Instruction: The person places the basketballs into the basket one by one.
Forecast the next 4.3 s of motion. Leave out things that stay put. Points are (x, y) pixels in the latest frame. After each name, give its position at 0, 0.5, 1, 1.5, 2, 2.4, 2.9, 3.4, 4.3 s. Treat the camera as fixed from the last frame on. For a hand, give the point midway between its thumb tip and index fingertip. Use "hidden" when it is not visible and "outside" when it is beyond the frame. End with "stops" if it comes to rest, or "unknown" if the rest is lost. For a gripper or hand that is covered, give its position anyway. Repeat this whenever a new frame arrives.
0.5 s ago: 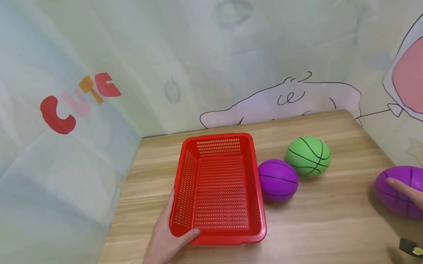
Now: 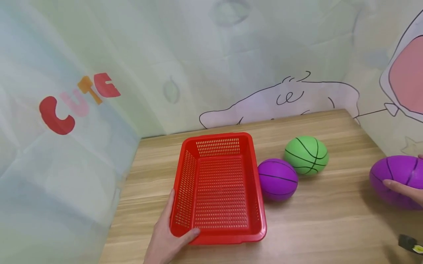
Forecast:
purple basketball: hidden (390, 152) (364, 138) (328, 134) (294, 139) (265, 154) (253, 157) (235, 182) (234, 206)

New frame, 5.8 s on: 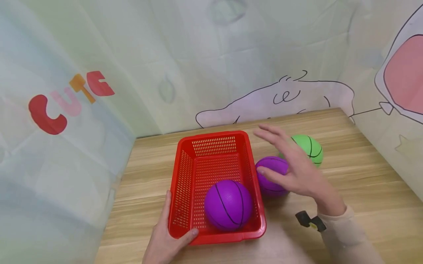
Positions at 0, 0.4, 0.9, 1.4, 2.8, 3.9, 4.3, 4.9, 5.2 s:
green basketball: (304, 152) (304, 152) (304, 152) (304, 152) (300, 153) (301, 154) (305, 149) (317, 134) (301, 130)
right hand: (249, 152) (296, 126) (312, 120) (308, 131) (295, 145) (296, 145) (301, 141) (310, 129) (294, 125)

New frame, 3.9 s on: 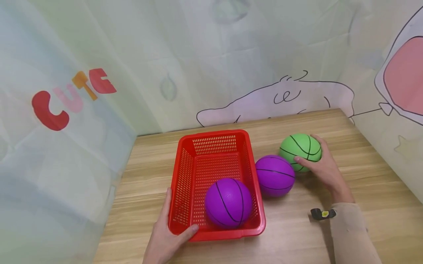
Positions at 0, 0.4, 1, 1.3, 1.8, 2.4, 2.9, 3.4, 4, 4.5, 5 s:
green basketball: (301, 153) (305, 149) (317, 133) (301, 129) (273, 128) (242, 140) (232, 147) (227, 158) stops
right hand: (296, 145) (301, 141) (310, 129) (295, 124) (267, 124) (235, 136) (222, 145) (212, 161) (223, 158) (226, 156) (237, 142)

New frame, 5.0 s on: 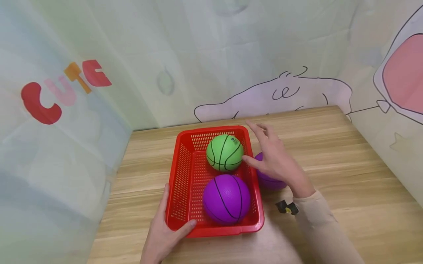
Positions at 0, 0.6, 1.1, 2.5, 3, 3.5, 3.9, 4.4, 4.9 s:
purple basketball: (272, 172) (272, 172) (272, 172) (274, 172) (274, 172) (274, 172) (274, 171) (280, 158) (264, 141)
right hand: (236, 139) (271, 125) (285, 131) (266, 163) (265, 163) (265, 163) (266, 162) (274, 148) (257, 133)

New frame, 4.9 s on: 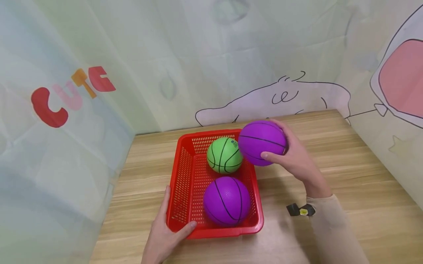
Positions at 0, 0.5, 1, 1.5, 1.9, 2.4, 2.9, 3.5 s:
purple basketball: (262, 143) (233, 144) (212, 152) (203, 160) (201, 162) (194, 170) stops
right hand: (256, 136) (227, 138) (205, 147) (194, 155) (191, 157) (193, 163) (196, 163) (203, 157)

